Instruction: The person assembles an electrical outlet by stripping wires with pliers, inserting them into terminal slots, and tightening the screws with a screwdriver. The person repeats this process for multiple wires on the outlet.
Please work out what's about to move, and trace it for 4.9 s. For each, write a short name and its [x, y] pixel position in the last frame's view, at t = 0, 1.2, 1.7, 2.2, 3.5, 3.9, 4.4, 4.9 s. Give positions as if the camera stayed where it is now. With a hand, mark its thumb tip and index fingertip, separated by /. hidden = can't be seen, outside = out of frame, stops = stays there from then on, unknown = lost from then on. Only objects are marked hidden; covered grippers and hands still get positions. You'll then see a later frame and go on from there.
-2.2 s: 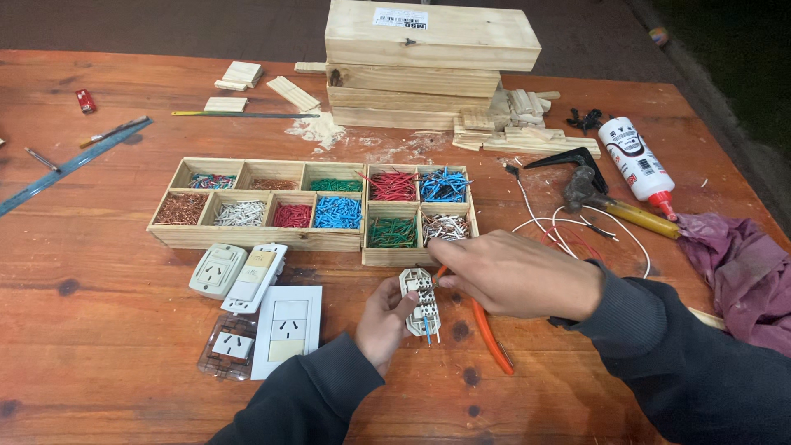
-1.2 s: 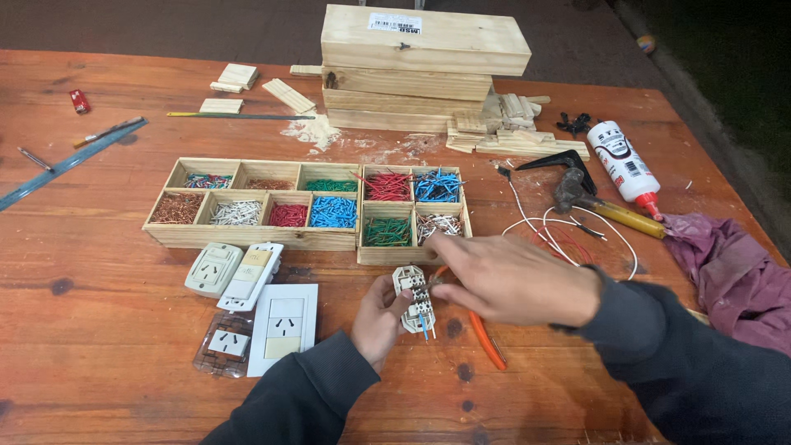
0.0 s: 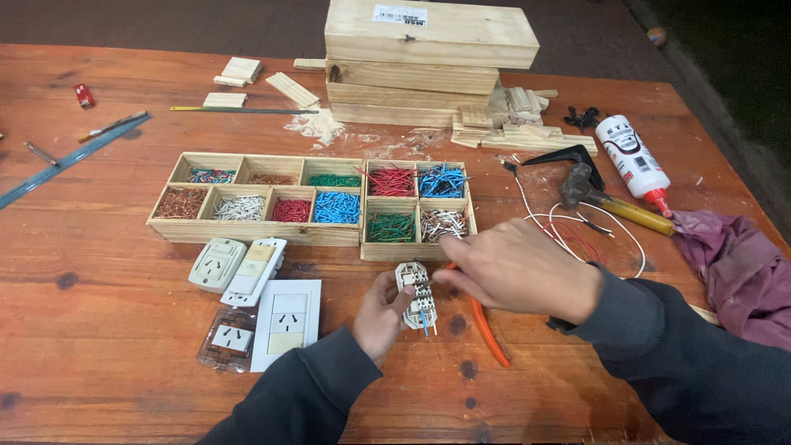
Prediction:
small orange-handled screwdriver: [449, 267] hidden [431, 283] hidden [445, 275] [444, 277] [441, 282] hidden
right hand: [445, 277]/[457, 260] [438, 292]/[424, 274] [435, 303]/[433, 270] [448, 301]/[437, 284] [440, 289]/[451, 267] [441, 289]/[451, 267] [441, 299]/[448, 272] [432, 303]/[424, 288]

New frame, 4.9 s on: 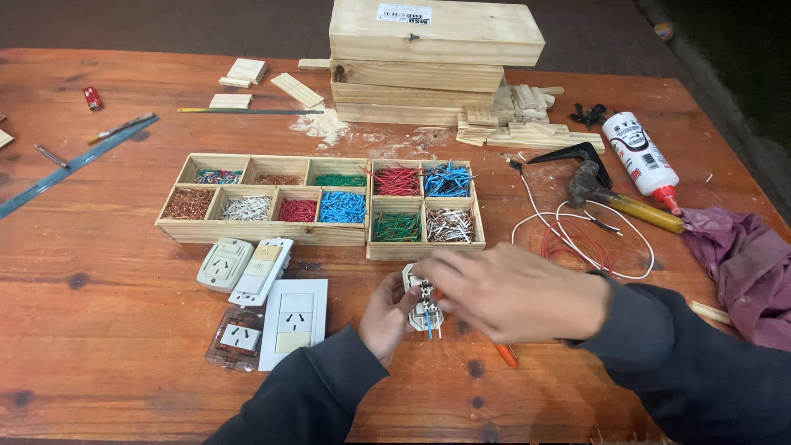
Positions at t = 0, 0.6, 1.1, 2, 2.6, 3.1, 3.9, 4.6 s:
small orange-handled screwdriver: hidden hidden [451, 295] [453, 295] [455, 294] hidden hidden [475, 297]
right hand: [437, 302]/[428, 288] [450, 301]/[453, 284] [453, 310]/[462, 287] [454, 312]/[446, 285] [452, 321]/[453, 276] [457, 304]/[474, 290] [451, 298]/[472, 294] [470, 298]/[501, 286]

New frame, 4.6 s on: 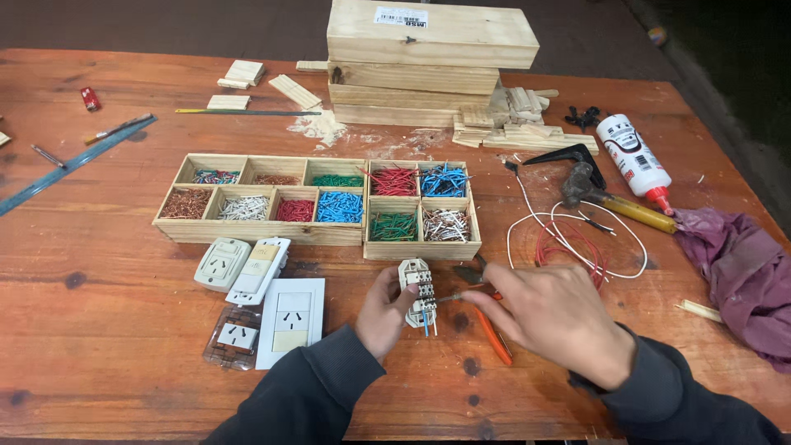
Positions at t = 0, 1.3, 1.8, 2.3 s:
white outlet module with blue and white wires: [418, 293] [424, 294] [422, 296] [374, 300]
small orange-handled screwdriver: [472, 294] hidden [494, 253] [494, 253]
left hand: [414, 284]/[416, 272] [419, 283]/[421, 267] [416, 285]/[419, 269] [348, 289]/[343, 254]
right hand: [467, 296]/[497, 284] [464, 317]/[464, 267] [434, 334]/[431, 255] [386, 340]/[377, 261]

